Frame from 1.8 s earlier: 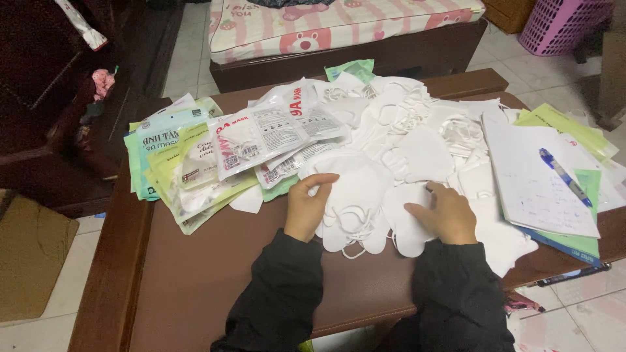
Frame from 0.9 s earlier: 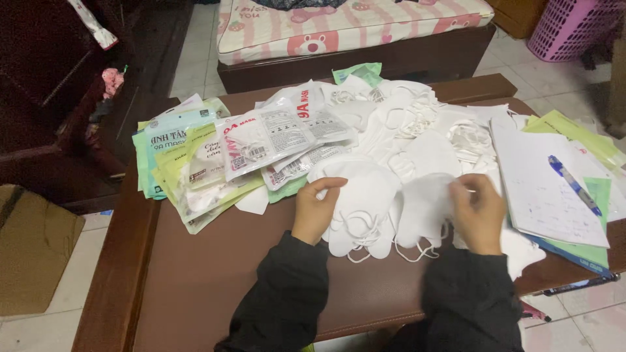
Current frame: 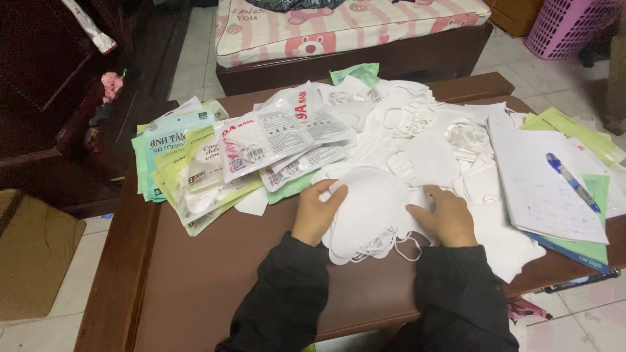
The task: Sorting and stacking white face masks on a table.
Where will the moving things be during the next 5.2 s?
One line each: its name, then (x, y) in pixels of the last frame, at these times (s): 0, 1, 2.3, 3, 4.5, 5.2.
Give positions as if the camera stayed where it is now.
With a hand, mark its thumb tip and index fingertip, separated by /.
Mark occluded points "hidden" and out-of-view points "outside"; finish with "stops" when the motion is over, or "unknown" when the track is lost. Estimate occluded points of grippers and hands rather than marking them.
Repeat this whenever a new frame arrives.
stack of white face masks: (364, 215) (367, 218) (352, 208) (348, 199) (357, 206) (354, 201)
white face mask: (419, 213) (375, 210) hidden hidden hidden hidden
white face mask: hidden hidden (403, 190) (351, 189) hidden hidden
white face mask: (426, 160) (426, 160) (426, 160) (426, 160) (429, 164) (439, 189)
left hand: (348, 191)/(347, 185) (361, 192)/(353, 190) (332, 177)/(332, 178) (329, 173)/(324, 171) (337, 176)/(333, 177) (335, 176)/(331, 176)
right hand: (412, 206)/(426, 190) (396, 191)/(401, 186) (428, 180)/(430, 181) (385, 203)/(391, 188) (432, 183)/(434, 179) (469, 182)/(481, 178)

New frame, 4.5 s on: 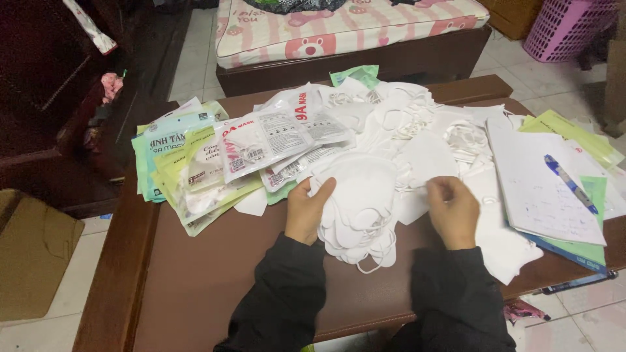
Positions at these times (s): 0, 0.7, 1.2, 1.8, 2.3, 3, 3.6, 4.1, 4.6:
stack of white face masks: (356, 207) (354, 203) (357, 205) (345, 198) (361, 203) (366, 212) (368, 205) (323, 192) (329, 193)
white face mask: (428, 166) (438, 191) (432, 195) (349, 187) hidden hidden hidden hidden hidden
white face mask: hidden hidden hidden (427, 187) (444, 178) (376, 203) hidden hidden hidden
left hand: (336, 178)/(333, 179) (334, 178)/(331, 178) (343, 180)/(340, 179) (322, 171)/(317, 170) (346, 178)/(340, 178) (354, 185)/(359, 188) (377, 206)/(357, 175) (318, 183)/(317, 173) (322, 184)/(320, 174)
right hand: (431, 186)/(434, 181) (468, 184)/(480, 180) (468, 177)/(459, 184) (369, 210)/(389, 185) (499, 182)/(500, 176) (395, 183)/(399, 182) (392, 182)/(417, 159) (399, 187)/(404, 175) (403, 182)/(404, 180)

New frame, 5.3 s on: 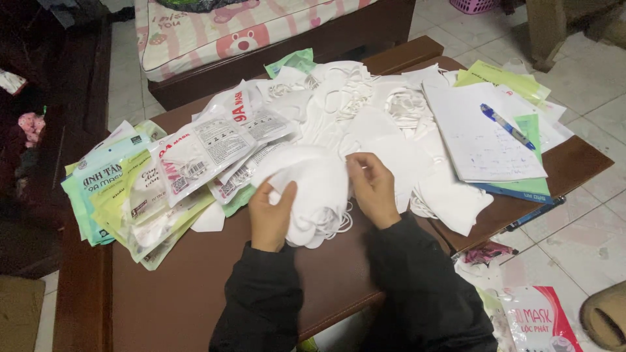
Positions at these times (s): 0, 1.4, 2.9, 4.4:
stack of white face masks: (308, 194) (294, 191) (318, 204) (309, 200)
left hand: (295, 184)/(287, 172) (285, 180)/(272, 169) (299, 185)/(303, 186) (280, 177)/(286, 172)
right hand: (352, 162)/(348, 158) (346, 164)/(351, 157) (353, 168)/(357, 157) (335, 185)/(340, 165)

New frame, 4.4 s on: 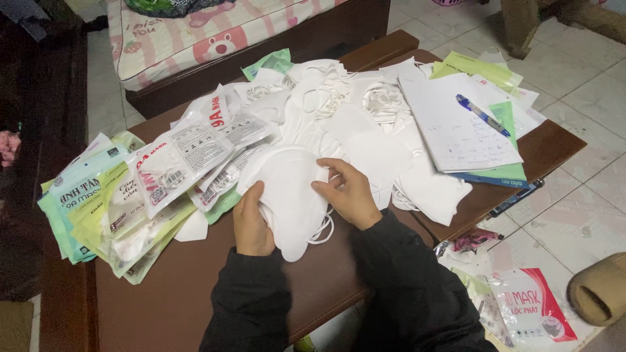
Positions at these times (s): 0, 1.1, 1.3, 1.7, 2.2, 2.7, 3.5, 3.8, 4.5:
stack of white face masks: (291, 200) (303, 203) (293, 198) (263, 191) (266, 190) (295, 201) (289, 202) (300, 206) (257, 196)
white face mask: hidden hidden hidden (310, 186) (340, 150) (312, 192) (332, 177) (310, 191) hidden
left hand: (260, 180)/(267, 175) (302, 193)/(272, 168) (284, 191)/(284, 182) (242, 185)/(239, 176) (254, 185)/(249, 176) (267, 185)/(276, 182) (257, 183)/(273, 187) (264, 175)/(284, 179) (227, 182)/(232, 172)
right hand: (318, 184)/(322, 164) (327, 163)/(328, 166) (337, 158)/(330, 158) (308, 196)/(313, 165) (372, 143)/(372, 136) (335, 168)/(331, 165) (364, 150)/(364, 148) (338, 161)/(339, 161) (313, 195)/(320, 175)

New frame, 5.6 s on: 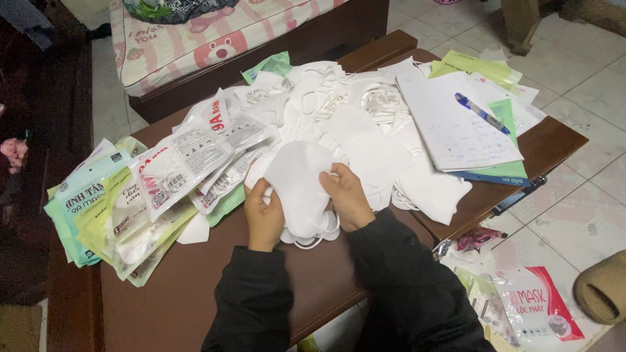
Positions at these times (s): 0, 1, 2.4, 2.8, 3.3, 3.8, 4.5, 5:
stack of white face masks: (293, 198) (302, 195) (308, 200) (304, 205) (308, 205) (303, 203) (272, 194) (297, 208)
white face mask: (370, 168) (366, 168) (318, 183) (321, 180) (311, 197) hidden hidden hidden
white face mask: hidden hidden hidden hidden hidden hidden (323, 186) (311, 177)
left hand: (275, 188)/(282, 179) (287, 181)/(285, 178) (283, 181)/(295, 170) (281, 178)/(293, 177) (264, 186)/(263, 162) (299, 197)/(301, 185) (255, 189)/(252, 180) (277, 184)/(284, 177)
right hand: (322, 173)/(320, 170) (366, 169)/(383, 146) (343, 157)/(345, 153) (354, 151)/(355, 147) (322, 168)/(330, 165) (343, 151)/(335, 149) (338, 159)/(338, 158) (348, 153)/(348, 148)

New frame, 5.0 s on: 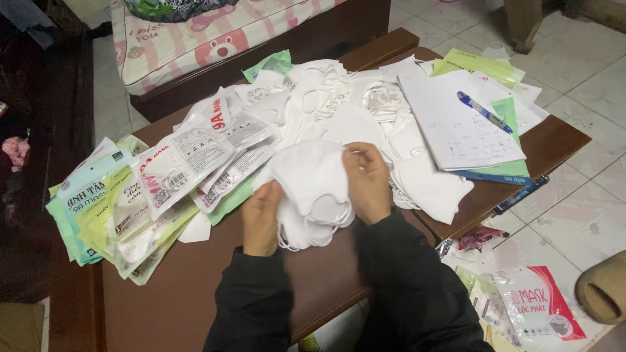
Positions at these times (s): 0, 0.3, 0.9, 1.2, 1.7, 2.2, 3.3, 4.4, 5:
stack of white face masks: (298, 207) (301, 204) (296, 203) (302, 204) (273, 193) (269, 193) (268, 195) (273, 198) (283, 198)
white face mask: hidden hidden (335, 168) (316, 183) (275, 185) hidden hidden hidden hidden
white face mask: hidden hidden hidden hidden (315, 190) (324, 177) (272, 194) hidden hidden
left hand: (279, 183)/(286, 177) (278, 181)/(291, 181) (278, 189)/(253, 165) (285, 186)/(275, 169) (251, 190)/(247, 177) (251, 188)/(246, 177) (250, 190)/(252, 183) (252, 183)/(256, 178) (263, 184)/(261, 172)
right hand: (350, 153)/(350, 147) (339, 158)/(338, 155) (377, 147)/(375, 144) (348, 158)/(347, 155) (311, 185)/(320, 160) (344, 156)/(344, 153) (312, 197)/(310, 181) (359, 151)/(363, 146) (363, 152)/(367, 140)

